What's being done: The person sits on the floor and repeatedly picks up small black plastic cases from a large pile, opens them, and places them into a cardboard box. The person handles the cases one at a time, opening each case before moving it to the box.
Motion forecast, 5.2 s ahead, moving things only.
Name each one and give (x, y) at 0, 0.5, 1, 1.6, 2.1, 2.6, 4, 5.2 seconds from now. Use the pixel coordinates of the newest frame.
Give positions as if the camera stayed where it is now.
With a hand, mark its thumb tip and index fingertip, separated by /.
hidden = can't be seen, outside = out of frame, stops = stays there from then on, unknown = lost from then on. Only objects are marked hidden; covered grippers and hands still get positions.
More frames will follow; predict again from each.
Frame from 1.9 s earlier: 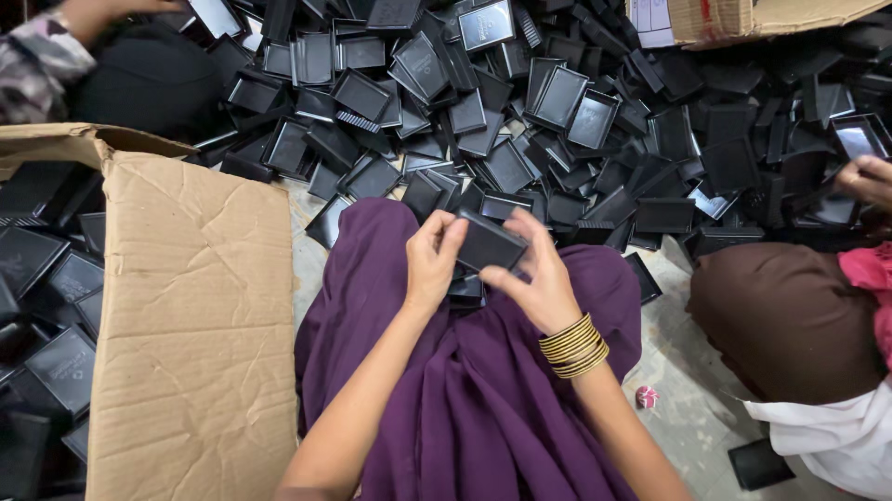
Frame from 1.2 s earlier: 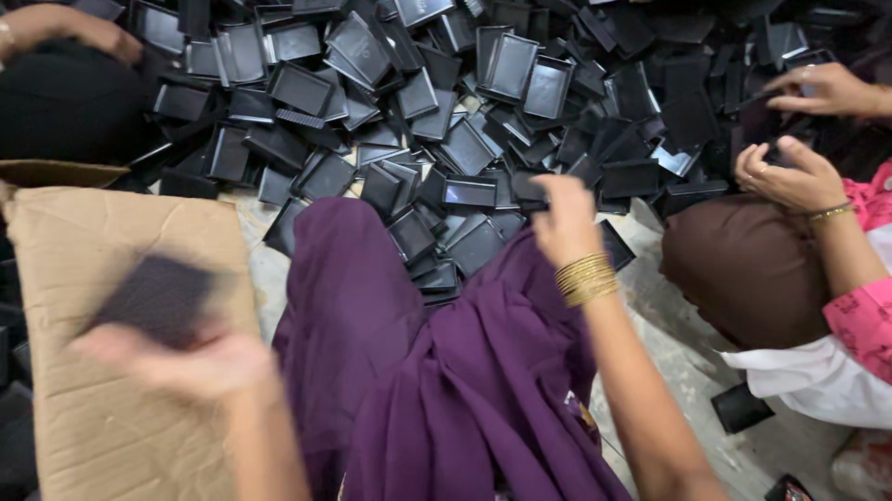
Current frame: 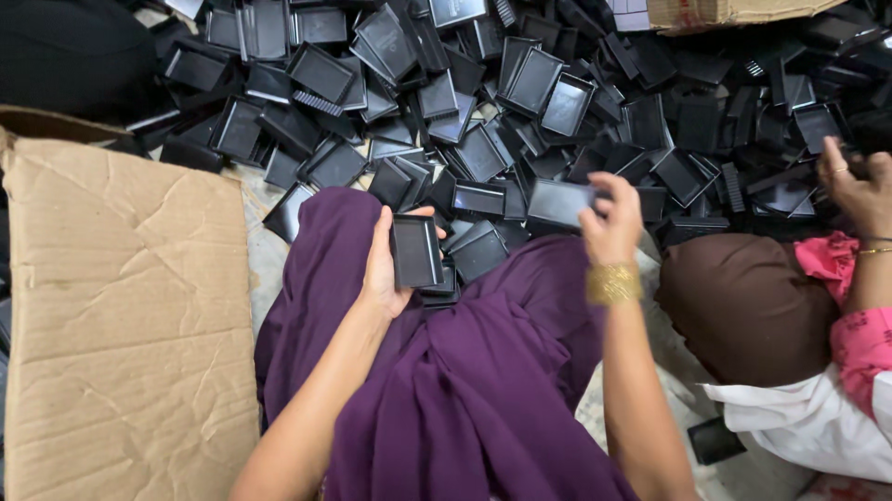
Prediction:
black plastic case half: (415, 252) (440, 255) (433, 252) (452, 258) (407, 265) hidden hidden hidden
black plastic case half: (562, 205) (536, 247) (447, 250) (454, 254) (410, 261) hidden hidden hidden
black plastic case half: hidden hidden hidden hidden hidden (604, 193) (459, 224) (467, 260)
black plastic case half: hidden hidden hidden hidden hidden hidden (495, 214) (471, 254)
left hand: (385, 208)/(431, 209) (413, 216)/(442, 197) (409, 221)/(422, 192) (429, 226)/(415, 244) (383, 253)/(375, 256) (356, 219)/(367, 210) (438, 210)/(454, 180) (468, 238)/(442, 252)
right hand: (586, 214)/(595, 182) (536, 281)/(556, 245) (439, 282)/(460, 232) (453, 284)/(469, 232) (472, 268)/(470, 253) (601, 196)/(608, 183) (489, 253)/(512, 202) (479, 277)/(486, 256)

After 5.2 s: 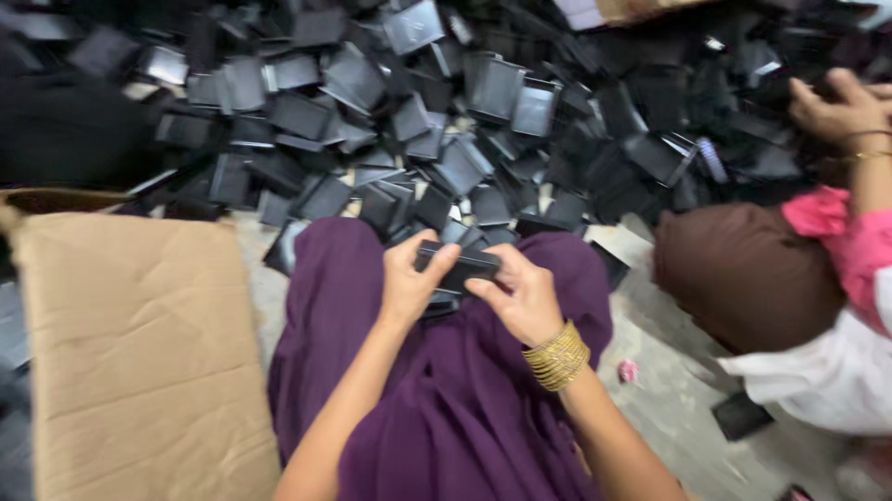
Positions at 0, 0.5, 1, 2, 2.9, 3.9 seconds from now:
black plastic case half: (457, 269) (89, 342) hidden hidden hidden hidden
black plastic case half: (460, 262) (86, 335) hidden hidden hidden hidden
black plastic case half: (534, 107) (534, 107) (521, 108) (385, 243) (418, 257) (200, 309)
black plastic case half: hidden hidden hidden (528, 275) (438, 250) (208, 304)
left hand: (455, 246)/(433, 264) (113, 351)/(137, 332) (368, 235)/(376, 223) (356, 227)/(385, 206) (408, 236)/(426, 211) (181, 352)/(187, 318)
right hand: (472, 283)/(475, 262) (491, 205)/(505, 182) (502, 134)/(535, 91) (555, 299)/(550, 278) (431, 281)/(446, 224) (454, 232)/(456, 213)

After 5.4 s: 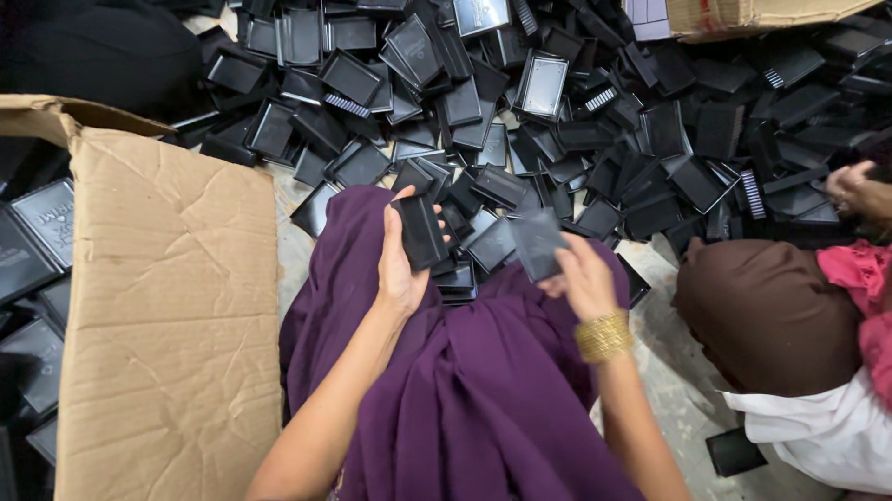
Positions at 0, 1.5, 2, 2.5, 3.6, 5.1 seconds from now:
black plastic case half: (420, 231) (447, 243) (460, 236) (455, 257) hidden hidden
black plastic case half: (538, 244) (463, 241) (466, 233) (458, 251) hidden hidden
black plastic case half: hidden hidden hidden hidden (580, 128) (423, 232)
left hand: (391, 210)/(414, 189) (432, 213)/(445, 195) (432, 219)/(449, 203) (448, 229)/(429, 245) (387, 229)/(396, 216) (402, 211)/(417, 185)
right hand: (559, 258)/(555, 241) (460, 265)/(476, 214) (454, 272)/(483, 211) (469, 280)/(475, 259) (574, 144)/(587, 127) (434, 250)/(451, 212)

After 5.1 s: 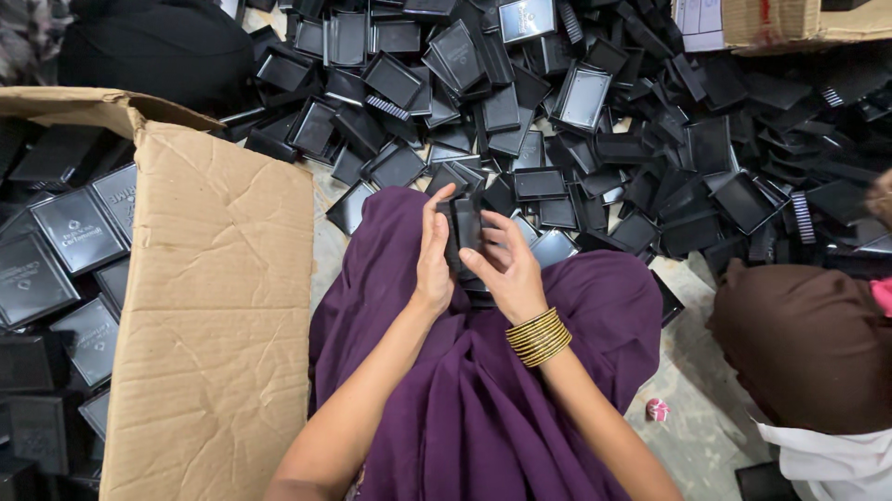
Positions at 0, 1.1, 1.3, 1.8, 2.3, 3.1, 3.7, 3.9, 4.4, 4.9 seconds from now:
black plastic case half: (454, 237) (428, 233) (477, 246) (480, 252) (482, 251) (485, 253) (478, 267) (471, 270) (446, 270) hidden
black plastic case half: (470, 230) (557, 249) (529, 246) (496, 251) (494, 250) (497, 252) (482, 259) (475, 262) (449, 264) hidden
left hand: (436, 214)/(452, 189) (403, 208)/(431, 192) (454, 221)/(472, 201) (465, 226)/(483, 204) (469, 228)/(484, 207) (473, 228)/(490, 211) (472, 232)/(452, 248) (460, 225)/(445, 250) (428, 245)/(415, 257) (376, 230)/(378, 214)
right hand: (465, 255)/(483, 218) (586, 255)/(542, 240) (542, 266)/(534, 232) (488, 276)/(509, 231) (491, 272)/(507, 228) (488, 275)/(514, 228) (489, 290)/(501, 259) (491, 286)/(497, 265) (496, 272)/(499, 264) (587, 210)/(597, 208)

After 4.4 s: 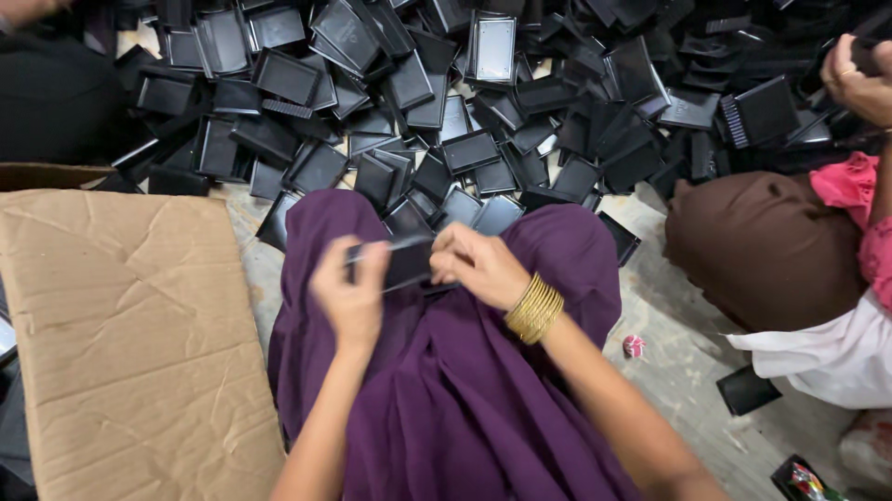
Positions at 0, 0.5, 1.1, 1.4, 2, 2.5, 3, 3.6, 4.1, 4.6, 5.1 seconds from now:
black plastic case half: hidden (523, 152) (566, 251) (564, 245) (479, 222) (469, 230) (443, 251) hidden hidden hidden hidden
black plastic case half: hidden hidden (427, 68) (431, 79) (460, 226) (463, 235) (442, 259) hidden hidden hidden hidden
black plastic case half: hidden hidden hidden hidden hidden hidden hidden hidden (443, 108) (358, 201) (387, 210)
black plastic case half: hidden hidden hidden hidden hidden hidden hidden hidden hidden (468, 158) (554, 245)
left hand: (362, 247)/(354, 262) (298, 247)/(297, 228) (446, 93)/(429, 49) (456, 129)/(435, 71) (465, 249)/(450, 175) (455, 228)/(458, 198) (422, 217)/(409, 237) outside (350, 205)/(370, 203) (346, 201)/(357, 170) (340, 203)/(367, 163)
right hand: (442, 255)/(445, 245) (528, 165)/(539, 161) (585, 283)/(579, 243) (575, 273)/(573, 227) (480, 258)/(491, 191) (474, 273)/(486, 206) (464, 277)/(477, 251) (470, 240)/(470, 226) (436, 128)/(453, 89) (478, 172)/(468, 154) (552, 239)/(555, 210)

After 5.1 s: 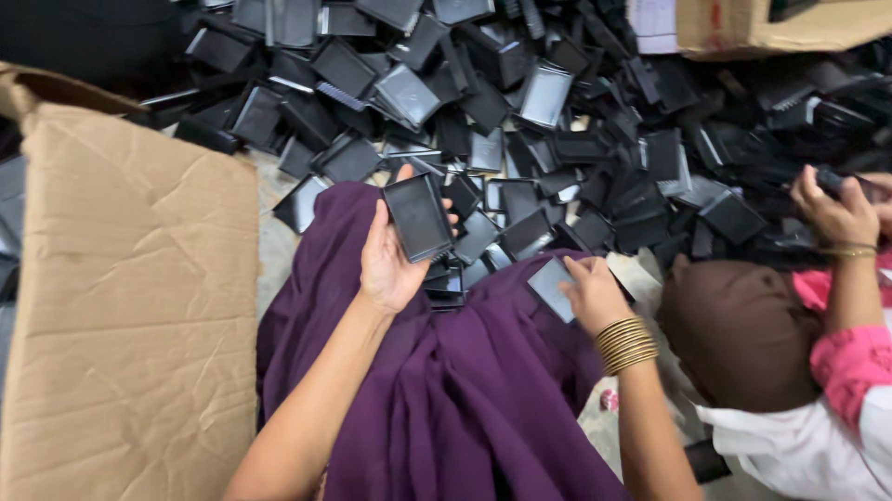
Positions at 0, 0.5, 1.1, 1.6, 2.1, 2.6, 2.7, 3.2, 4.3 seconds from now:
black plastic case half: (418, 217) (453, 234) (461, 237) (456, 263) hidden hidden hidden hidden hidden
black plastic case half: (556, 288) (495, 228) (473, 234) (461, 256) hidden hidden hidden hidden hidden
black plastic case half: (343, 68) (343, 68) (343, 68) (343, 68) (343, 68) (336, 64) (334, 63) (312, 200) (428, 252)
left hand: (377, 199)/(409, 167) (435, 217)/(449, 189) (446, 224)/(458, 197) (453, 239)/(437, 246) outside (352, 106)/(361, 90) (351, 106)/(359, 92) (278, 188)/(321, 165) (410, 226)/(431, 203)
right hand: (555, 281)/(564, 255) (488, 266)/(515, 212) (453, 278)/(485, 210) (475, 280)/(484, 262) (533, 278)/(539, 250) (487, 229)/(493, 215) (468, 224)/(474, 208) (480, 242)/(481, 225) (465, 267)/(489, 229)

